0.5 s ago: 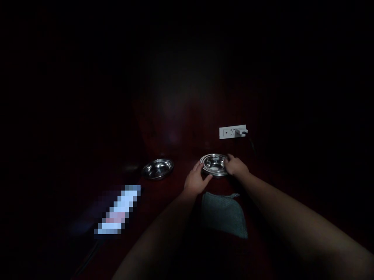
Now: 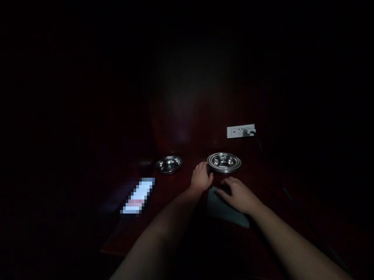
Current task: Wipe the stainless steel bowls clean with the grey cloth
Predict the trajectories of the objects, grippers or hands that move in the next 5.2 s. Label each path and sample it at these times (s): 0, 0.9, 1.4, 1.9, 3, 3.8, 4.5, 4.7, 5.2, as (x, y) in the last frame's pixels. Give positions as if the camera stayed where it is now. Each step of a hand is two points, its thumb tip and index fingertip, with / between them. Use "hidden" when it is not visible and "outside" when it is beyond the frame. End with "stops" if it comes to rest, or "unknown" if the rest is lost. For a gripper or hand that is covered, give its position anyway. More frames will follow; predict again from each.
grey cloth: (227, 208) (229, 205) (229, 205) (228, 204) (261, 212) hidden hidden hidden (234, 232)
large stainless steel bowl: (169, 164) (172, 162) (174, 162) (175, 162) (222, 225) outside outside outside (214, 191)
left hand: (211, 174)/(208, 163) (175, 168)/(172, 165) (176, 167)/(173, 164) (178, 167)/(176, 165) (205, 219)/(205, 233) outside outside outside (201, 193)/(216, 202)
right hand: (219, 190)/(220, 186) (230, 191)/(230, 191) (230, 192)/(231, 191) (230, 194)/(225, 189) (253, 213)/(251, 196) unknown

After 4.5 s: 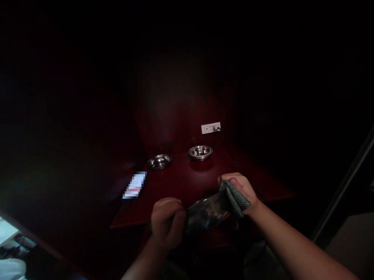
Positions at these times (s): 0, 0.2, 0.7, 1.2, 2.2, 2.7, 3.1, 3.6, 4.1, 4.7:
grey cloth: (234, 198) (233, 188) (202, 177) (194, 161) (195, 158) (194, 170) (194, 173) (195, 163) (192, 163) (194, 169)
large stainless steel bowl: (207, 213) (205, 203) (193, 167) (200, 163) (194, 162) (194, 161) (193, 161) (191, 164) (193, 163) (190, 161)
left hand: (183, 209)/(182, 226) (181, 198)/(182, 212) (184, 168)/(195, 172) (189, 168)/(190, 163) (189, 167)/(186, 159) (187, 164)/(184, 157) (185, 163)/(182, 158) (182, 162)/(183, 159) (180, 161)/(183, 160) (182, 163)/(179, 157)
right hand: (227, 179)/(229, 197) (229, 172)/(226, 190) (202, 169)/(206, 174) (192, 153)/(195, 155) (197, 164)/(195, 161) (197, 176)/(192, 171) (197, 179)/(192, 175) (202, 164)/(196, 161) (200, 167)/(192, 159) (202, 175)/(190, 173)

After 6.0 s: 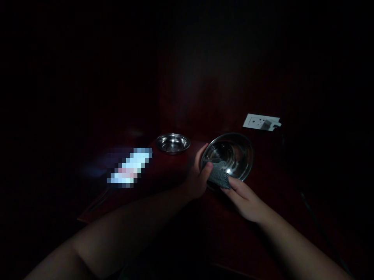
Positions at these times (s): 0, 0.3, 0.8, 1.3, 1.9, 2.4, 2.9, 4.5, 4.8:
grey cloth: (220, 175) (219, 179) (222, 183) (224, 186) (214, 186) (215, 190) (215, 190) (215, 182) (215, 187)
large stainless steel bowl: (228, 160) (225, 159) (229, 168) (228, 168) (218, 159) (219, 157) (217, 157) stops
left hand: (211, 162)/(207, 146) (209, 160)/(206, 145) (214, 163)/(219, 162) (213, 163)/(217, 163) (209, 160)/(210, 157) (209, 160)/(209, 157) (205, 157)/(207, 156) (205, 153)/(207, 151) (204, 154)/(207, 152)
right hand: (220, 187)/(209, 184) (218, 189)/(208, 180) (223, 182)/(217, 187) (221, 182)/(217, 182) (210, 197)/(202, 173) (206, 204)/(204, 170) (208, 208)/(204, 173) (210, 192)/(207, 170) (225, 183)/(211, 168)

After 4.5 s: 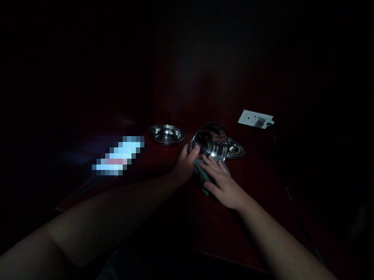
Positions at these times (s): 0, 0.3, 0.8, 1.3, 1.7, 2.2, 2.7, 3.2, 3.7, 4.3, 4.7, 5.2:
grey cloth: (206, 173) (206, 177) (204, 174) (203, 176) (205, 173) (209, 171) (207, 172) (211, 172) stops
right hand: (201, 183)/(199, 162) (216, 173)/(203, 159) (202, 187)/(196, 164) (200, 186)/(197, 162) (202, 181)/(197, 160) (207, 180)/(199, 163) (206, 179)/(199, 159) (208, 177)/(204, 156) (208, 178)/(203, 158) (210, 179)/(206, 162) stops

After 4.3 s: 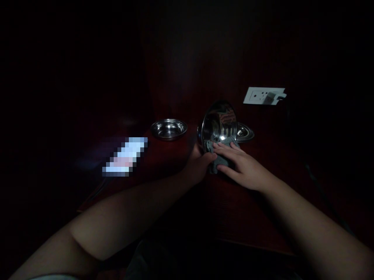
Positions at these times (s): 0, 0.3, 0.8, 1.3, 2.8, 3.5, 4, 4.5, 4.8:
grey cloth: (220, 159) (221, 158) (221, 159) (222, 158) (222, 157) (224, 157) (224, 160) (225, 159) (227, 170)
large stainless steel bowl: (218, 128) (219, 129) (219, 129) (220, 130) (227, 138) (228, 143) (228, 148) (230, 144) (229, 144)
left hand: (217, 155)/(212, 142) (218, 157)/(213, 143) (219, 155)/(214, 143) (221, 156)/(215, 144) (223, 159)/(219, 144) (224, 160)/(221, 147) (225, 170)/(220, 146) (226, 171)/(224, 143) (227, 166)/(222, 151)
right hand: (218, 168)/(212, 151) (219, 167)/(213, 151) (220, 167)/(212, 151) (221, 164)/(212, 152) (228, 157)/(217, 144) (224, 158)/(217, 146) (222, 161)/(217, 148) (221, 161)/(216, 147) (220, 164)/(212, 159)

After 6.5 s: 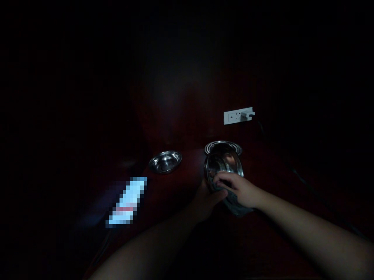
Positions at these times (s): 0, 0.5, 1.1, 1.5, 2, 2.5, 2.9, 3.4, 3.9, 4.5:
grey cloth: (234, 201) (239, 207) (240, 209) (239, 208) (239, 210) (239, 208) (240, 208) (240, 208) (227, 193) (233, 199)
right hand: (217, 185)/(216, 189) (220, 185)/(221, 190) (222, 191)/(224, 192) (222, 192)/(221, 192) (222, 193)/(221, 193) (223, 190)/(222, 191) (222, 189)/(222, 191) (223, 189)/(221, 191) (221, 188)/(213, 178) (222, 190)/(217, 186)

